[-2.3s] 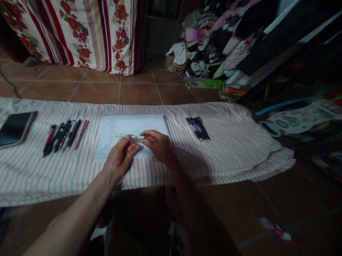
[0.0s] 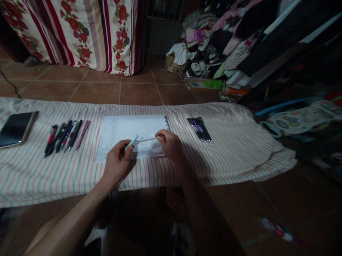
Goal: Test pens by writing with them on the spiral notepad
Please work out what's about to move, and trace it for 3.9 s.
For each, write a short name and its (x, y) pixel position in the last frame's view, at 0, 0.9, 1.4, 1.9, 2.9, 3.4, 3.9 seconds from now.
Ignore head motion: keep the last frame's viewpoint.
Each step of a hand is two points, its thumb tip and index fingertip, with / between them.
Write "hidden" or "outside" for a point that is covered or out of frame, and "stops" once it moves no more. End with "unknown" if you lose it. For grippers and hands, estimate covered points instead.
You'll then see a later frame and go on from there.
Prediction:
light blue pen barrel: (130, 144) (127, 147) (134, 148) (136, 150) (137, 149) (134, 148) (129, 145)
thin white ink refill: (147, 139) (145, 137) (162, 127) (155, 132) (146, 137) hidden hidden
left hand: (133, 146)/(133, 144) (137, 146)/(137, 149) (142, 147)/(141, 149) (143, 151)/(143, 150) (144, 149)/(145, 149) (142, 148)/(142, 147) (138, 145)/(137, 145)
right hand: (160, 137)/(156, 138) (150, 132)/(150, 126) (165, 124)/(164, 122) (159, 127)/(158, 125) (145, 137)/(141, 136) (159, 132)/(156, 130) (156, 145)/(152, 144)

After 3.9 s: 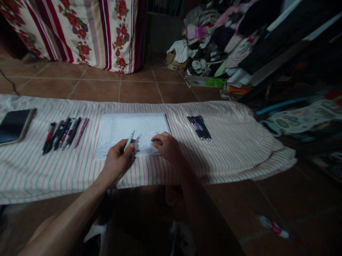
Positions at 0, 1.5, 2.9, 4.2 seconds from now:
light blue pen barrel: (128, 143) (138, 137) (145, 138) (144, 138)
left hand: (137, 143)/(136, 143) (145, 138)/(146, 138) (149, 138)/(150, 140) (148, 139)/(149, 142)
right hand: (155, 143)/(152, 142) (160, 126)/(159, 122) (155, 127)/(154, 127) (151, 128)/(151, 129)

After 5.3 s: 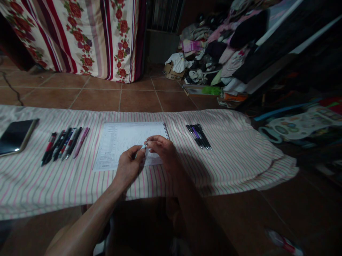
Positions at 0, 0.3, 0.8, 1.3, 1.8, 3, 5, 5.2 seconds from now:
light blue pen barrel: (143, 149) (143, 149) (143, 148) (144, 147) (143, 147) (133, 145) (124, 148) (123, 148)
left hand: (147, 150)/(148, 152) (146, 150)/(148, 150) (146, 150)/(148, 149) (146, 150)/(148, 148) (146, 150)/(148, 147) (138, 147)/(136, 145) (128, 151)/(126, 149) (126, 152)/(125, 149)

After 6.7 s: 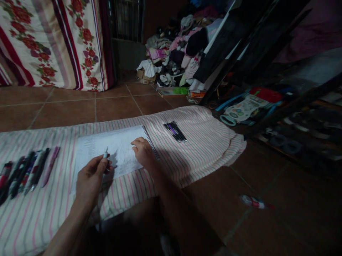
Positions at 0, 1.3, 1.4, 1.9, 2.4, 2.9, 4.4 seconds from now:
light blue pen barrel: (105, 156) (114, 154) (115, 153) (118, 152) (119, 149) (121, 151) (121, 151)
small silver pen tip cone: (134, 146) (124, 141) (125, 140) (128, 139) (130, 137) (127, 139) (124, 141)
left hand: (108, 158)/(108, 158) (119, 153)/(118, 154) (120, 153)/(119, 153) (123, 151)/(122, 152) (123, 150)/(124, 149) (124, 152)/(126, 152) (124, 153)/(125, 153)
right hand: (133, 148)/(129, 145) (125, 139)/(126, 137) (127, 138)/(128, 136) (130, 136)/(130, 135) (131, 134)/(129, 134) (128, 137)/(127, 135) (124, 140)/(123, 137)

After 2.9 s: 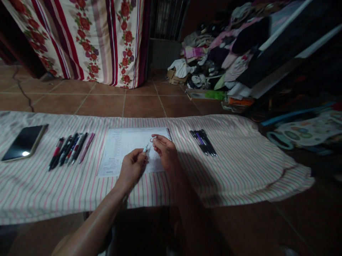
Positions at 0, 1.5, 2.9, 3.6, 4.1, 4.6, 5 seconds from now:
small silver pen tip cone: (152, 140) (149, 142) (146, 144) (146, 144) (146, 147) hidden hidden
left hand: (148, 153)/(149, 153) (147, 154)/(148, 153) (144, 153)/(146, 152) (143, 154)/(145, 152) (142, 155)/(144, 152) stops
right hand: (153, 139)/(152, 136) (150, 141)/(149, 137) (145, 146)/(144, 143) (145, 147)/(143, 145) (147, 147)/(144, 147) (144, 147)/(149, 155) (146, 146)/(147, 158)

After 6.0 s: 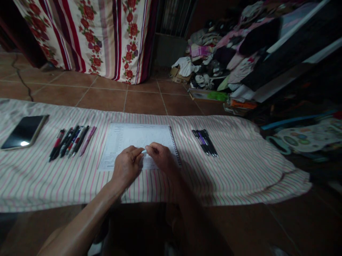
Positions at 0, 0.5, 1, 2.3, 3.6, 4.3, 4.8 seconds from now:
right hand: (146, 147)/(150, 156) (148, 146)/(145, 143) (146, 148)/(147, 155) (146, 147)/(147, 154) (146, 148)/(144, 144) (145, 150)/(143, 149) (145, 148)/(144, 148)

